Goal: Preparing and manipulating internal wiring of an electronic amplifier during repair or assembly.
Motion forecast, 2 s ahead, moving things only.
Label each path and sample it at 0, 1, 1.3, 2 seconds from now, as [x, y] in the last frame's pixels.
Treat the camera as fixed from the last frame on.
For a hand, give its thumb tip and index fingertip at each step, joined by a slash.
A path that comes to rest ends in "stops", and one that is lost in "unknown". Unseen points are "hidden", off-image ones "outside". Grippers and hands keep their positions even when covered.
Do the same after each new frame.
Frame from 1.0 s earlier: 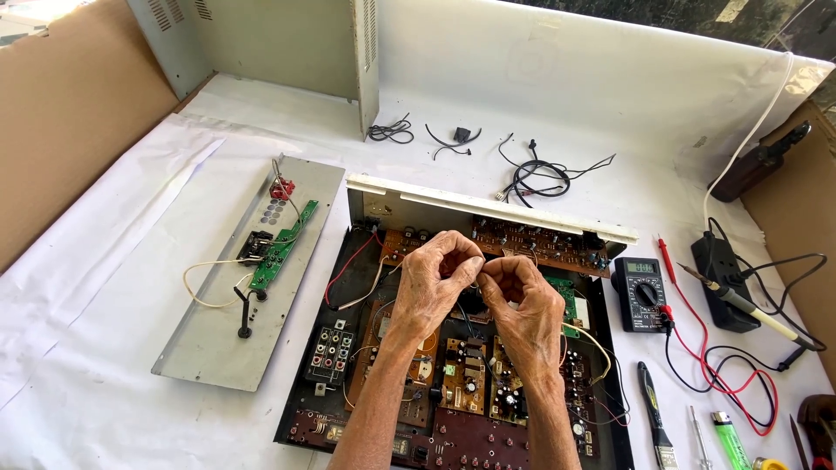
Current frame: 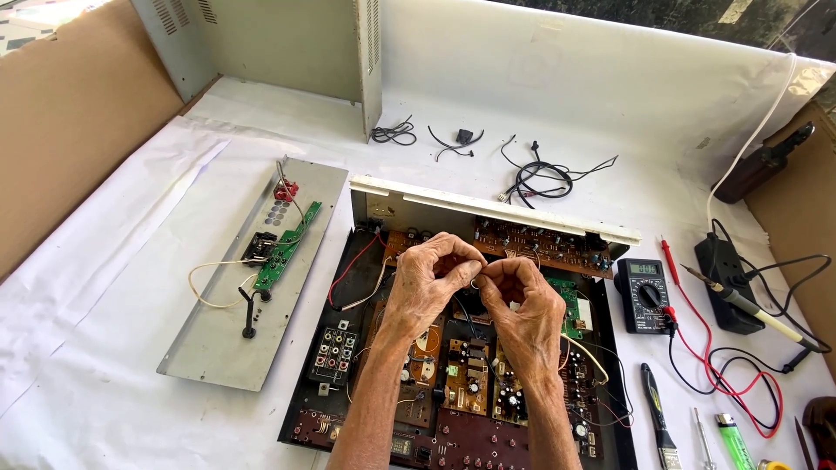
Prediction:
right hand: [479, 278]/[486, 276] [497, 275]/[496, 274] stops

